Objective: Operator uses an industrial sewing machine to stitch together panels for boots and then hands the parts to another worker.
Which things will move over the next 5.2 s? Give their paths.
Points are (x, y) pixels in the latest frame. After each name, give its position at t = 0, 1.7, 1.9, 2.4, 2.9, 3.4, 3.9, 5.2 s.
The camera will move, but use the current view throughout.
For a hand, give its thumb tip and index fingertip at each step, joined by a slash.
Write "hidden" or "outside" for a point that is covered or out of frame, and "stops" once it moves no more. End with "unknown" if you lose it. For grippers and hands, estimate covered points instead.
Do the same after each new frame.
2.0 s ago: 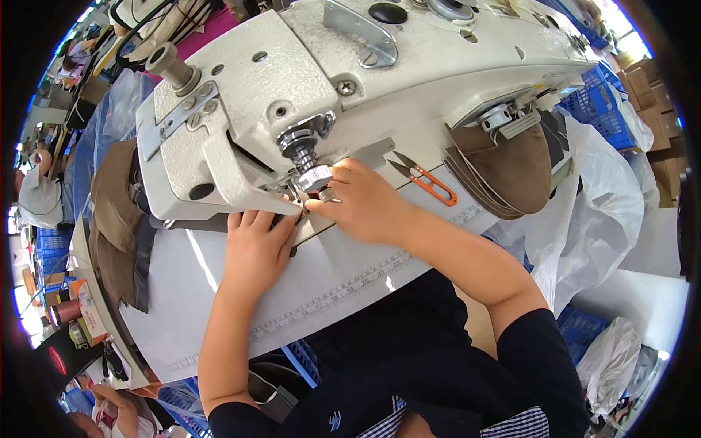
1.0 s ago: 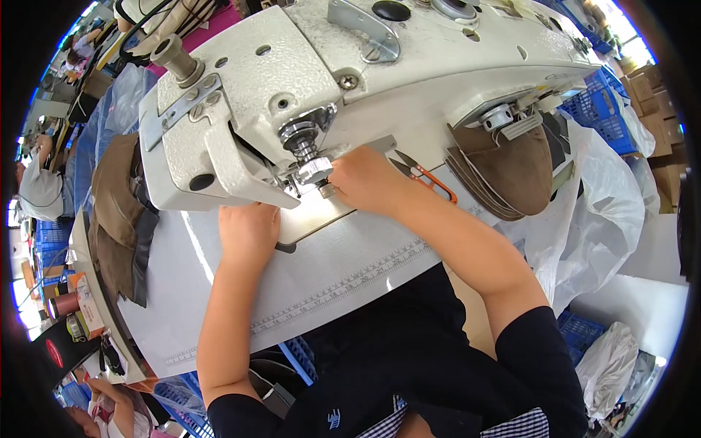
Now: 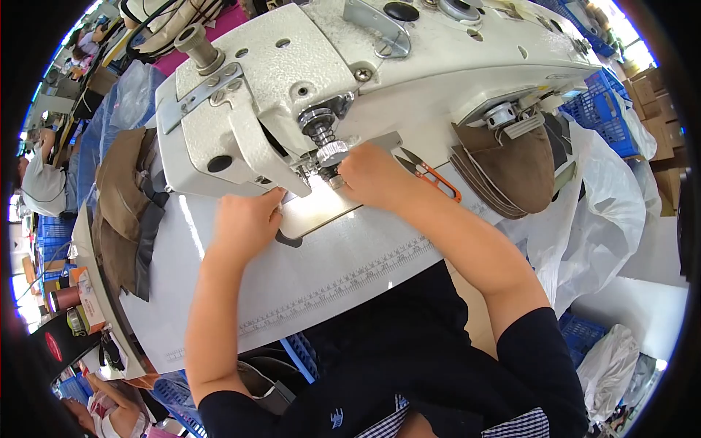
brown stitched boot upper: (279, 186) (204, 258) (241, 309) (254, 405) (274, 380) stops
brown boot shaft panel with black trim: (123, 186) (123, 186) (123, 186) (123, 186) (123, 186) (129, 163) (87, 254) (211, 257)
rounded brown boot toe panel: (515, 166) (515, 166) (515, 166) (515, 166) (515, 166) (515, 166) (526, 158) (369, 267)
left hand: (272, 208)/(278, 196) (224, 338)/(207, 313) (237, 409)/(226, 393) (231, 423)/(214, 421) (140, 282)/(131, 273) (121, 168)/(119, 172) (67, 256)/(61, 252) (296, 253)/(311, 210)
right hand: (338, 179)/(343, 179) (309, 292)/(290, 279) (257, 328)/(223, 297) (283, 383)/(241, 369) (305, 360)/(264, 341) (480, 242)/(476, 219) (529, 202)/(535, 196) (348, 237)/(338, 206)

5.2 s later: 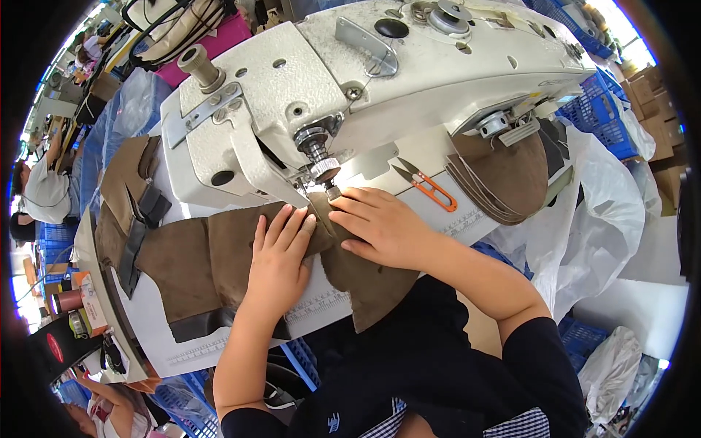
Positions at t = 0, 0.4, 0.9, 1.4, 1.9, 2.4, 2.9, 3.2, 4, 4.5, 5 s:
brown boot shaft panel with black trim: (214, 263) (214, 261) (210, 257) (213, 252) (216, 252) (213, 254) (211, 251) (209, 252) (207, 249) (207, 247) (200, 253)
rounded brown boot toe panel: (367, 274) (369, 272) (362, 266) (361, 264) (360, 264) (361, 261) (357, 256) (351, 250) (342, 236) (340, 234) (337, 238)
left hand: (296, 260)/(311, 218) (299, 251)/(309, 213) (290, 244)/(300, 207) (288, 239)/(300, 206) (288, 237)/(299, 209) (289, 239)/(308, 218) (293, 233)/(310, 215) (290, 228)/(303, 209) (278, 214)/(287, 202) (277, 215)/(289, 204) (280, 225)/(286, 211)
right hand: (347, 245)/(336, 215) (346, 240)/(333, 210) (342, 230)/(330, 203) (337, 229)/(324, 203) (339, 228)/(325, 202) (347, 227)/(333, 215) (347, 222)/(327, 212) (343, 217)/(321, 206) (338, 206)/(324, 195) (338, 205)/(324, 196) (335, 211)/(327, 198)

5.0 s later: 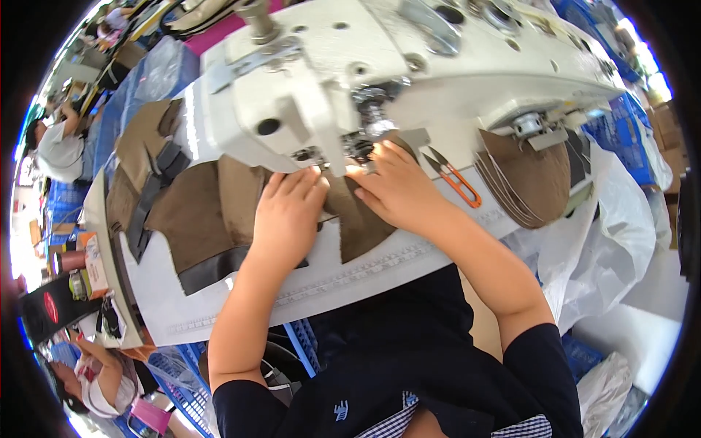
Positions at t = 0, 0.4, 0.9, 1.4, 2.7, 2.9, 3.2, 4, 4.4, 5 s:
brown boot shaft panel with black trim: (219, 217) (228, 213) (239, 206) (209, 190) (229, 188) (225, 187) (224, 191) (244, 198) stops
rounded brown boot toe panel: (361, 219) (359, 210) (375, 191) (380, 174) (384, 162) (389, 154) (387, 159) (352, 201) stops
left hand: (304, 200)/(312, 186) (160, 228)/(161, 234) (228, 277)/(223, 241) (271, 241)/(274, 224) (311, 212)/(328, 196) (313, 211)/(330, 195) (318, 218)/(328, 196) (322, 220)/(326, 192) (326, 219)/(327, 193) (326, 209)/(323, 189)
right hand: (361, 192)/(355, 178) (365, 192)/(362, 177) (285, 288)/(272, 254) (345, 263)/(329, 236) (362, 185)/(360, 175) (363, 189)/(365, 182) (367, 203)/(367, 190) (360, 211)/(359, 192) (358, 213)/(358, 192) (353, 202)/(358, 189)

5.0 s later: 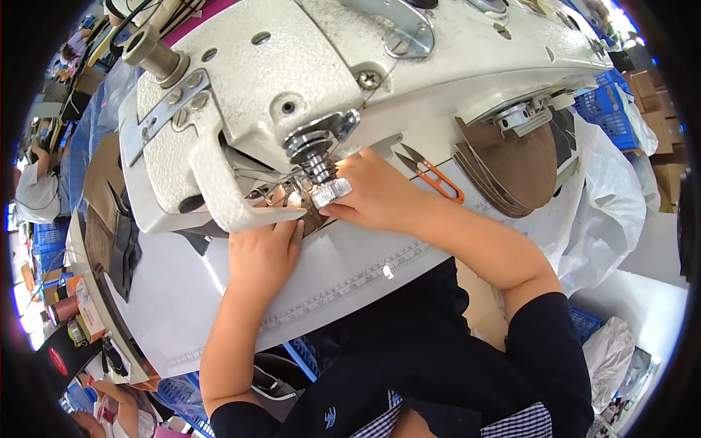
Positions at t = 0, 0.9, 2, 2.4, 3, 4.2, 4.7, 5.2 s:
brown boot shaft panel with black trim: (210, 232) (203, 226) (208, 226) (200, 223) (180, 218) (182, 211) (161, 190) (122, 213)
rounded brown boot toe panel: (320, 214) (310, 208) (316, 208) (323, 187) hidden hidden hidden (127, 129)
left hand: (298, 225)/(292, 205) (288, 218)/(287, 197) (296, 230)/(296, 214) (292, 228)/(298, 206) (283, 209)/(285, 198) (272, 203)/(279, 189) (265, 197)/(268, 186) (87, 159)/(95, 146)
right hand: (325, 216)/(329, 200) (319, 205)/(318, 192) (335, 206)/(328, 202) (336, 196)/(327, 192) (335, 181)/(323, 176) (324, 174)/(334, 174) (346, 184)/(339, 176) (367, 283)/(342, 268)

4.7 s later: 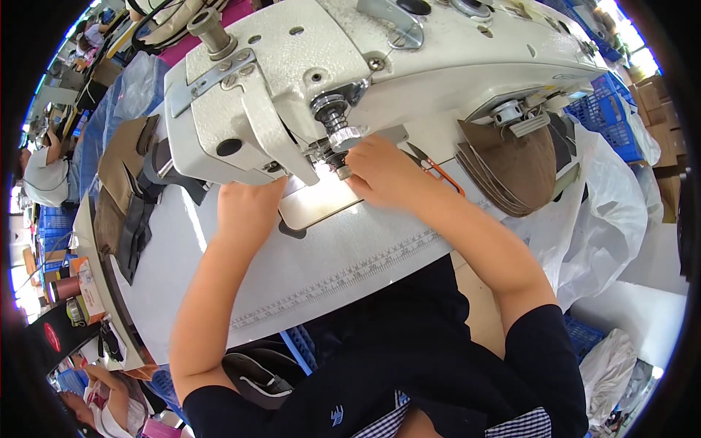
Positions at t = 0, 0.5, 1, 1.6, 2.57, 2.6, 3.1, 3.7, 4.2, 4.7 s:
brown boot shaft panel with black trim: (175, 175) (137, 190) (196, 351) (243, 322) (212, 381) (212, 381) (214, 380) (216, 367) (235, 329) (227, 340)
rounded brown boot toe panel: hidden (151, 113) (161, 195) (175, 197) (121, 302) (121, 302) (121, 283) (128, 268) (151, 234) (138, 275)
left hand: (273, 190)/(277, 179) (109, 135)/(118, 125) (122, 338)/(111, 285) (185, 312)/(181, 286) (166, 329)/(170, 315) (166, 329)/(171, 315) (171, 325)/(180, 309) (173, 318)/(187, 299) (175, 321)/(173, 302) (181, 341)/(173, 331)
right hand: (350, 178)/(344, 171) (367, 270)/(343, 253) (294, 304)/(266, 262) (242, 250)/(221, 258) (270, 233)/(250, 245) (270, 235)/(251, 246) (275, 244)/(258, 252) (275, 250)/(259, 254) (278, 254)/(261, 255) (265, 272)/(255, 266)

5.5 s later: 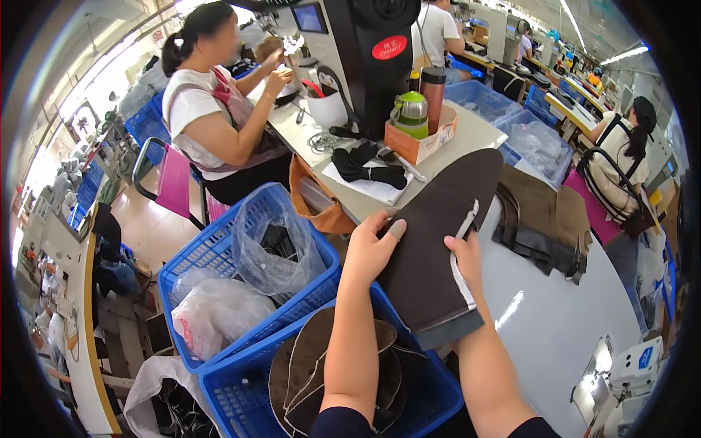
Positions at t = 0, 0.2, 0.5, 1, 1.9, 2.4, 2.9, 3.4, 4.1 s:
brown boot shaft panel with black trim: (429, 274) (434, 279) (436, 278) (425, 274) (348, 285) (345, 287) (331, 272) (326, 265) (315, 234)
rounded brown boot toe panel: (471, 181) (474, 190) (478, 189) (480, 188) (394, 154) (393, 182) (406, 185) (409, 184) (404, 178)
left hand: (402, 224)/(396, 213) (407, 213)/(404, 208) (411, 217)/(404, 213) (361, 232)/(354, 222) (341, 283)/(365, 263) (326, 295)/(347, 272) (318, 295)/(331, 273) (320, 298)/(329, 278) (296, 283)/(312, 279)
right hand: (450, 239)/(449, 218) (454, 240)/(449, 224) (460, 241)/(455, 224) (454, 239)/(454, 224) (434, 254)/(437, 207) (434, 247)/(429, 230) (428, 245)/(422, 237) (432, 240)/(423, 234) (423, 245)/(409, 233)

